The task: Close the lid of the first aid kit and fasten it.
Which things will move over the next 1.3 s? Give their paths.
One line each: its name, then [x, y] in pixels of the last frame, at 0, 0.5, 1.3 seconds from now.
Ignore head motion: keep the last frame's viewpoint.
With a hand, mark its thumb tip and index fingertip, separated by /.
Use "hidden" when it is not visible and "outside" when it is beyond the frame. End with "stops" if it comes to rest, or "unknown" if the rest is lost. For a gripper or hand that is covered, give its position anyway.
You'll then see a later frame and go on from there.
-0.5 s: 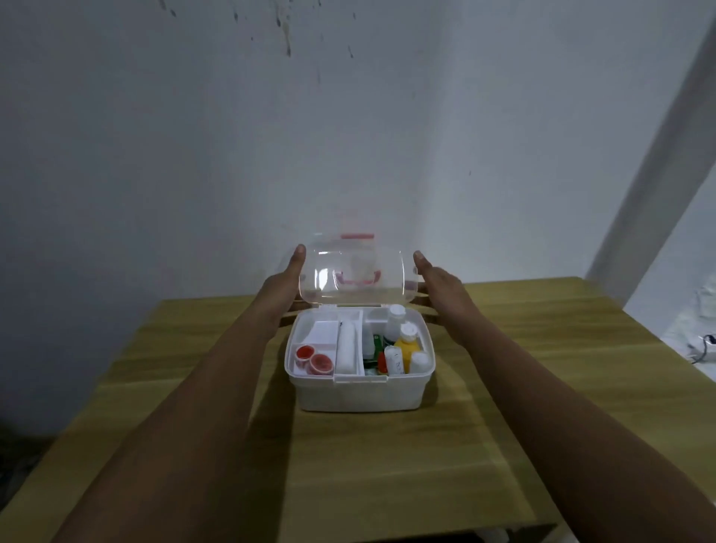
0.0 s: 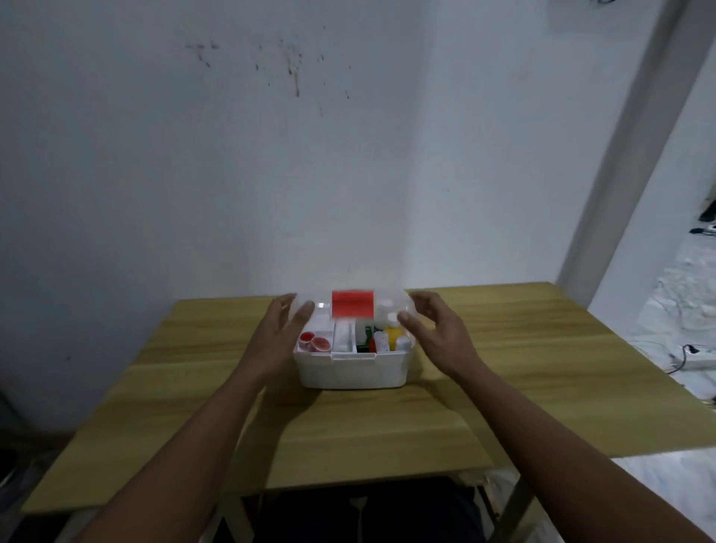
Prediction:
clear first aid kit lid with red handle and latch: [354, 305] [353, 321] [357, 315]
left hand: [308, 302]/[298, 295] [320, 329]/[309, 303] [342, 362]/[315, 297]
right hand: [398, 314]/[408, 299] [382, 323]/[399, 301] [369, 356]/[399, 294]

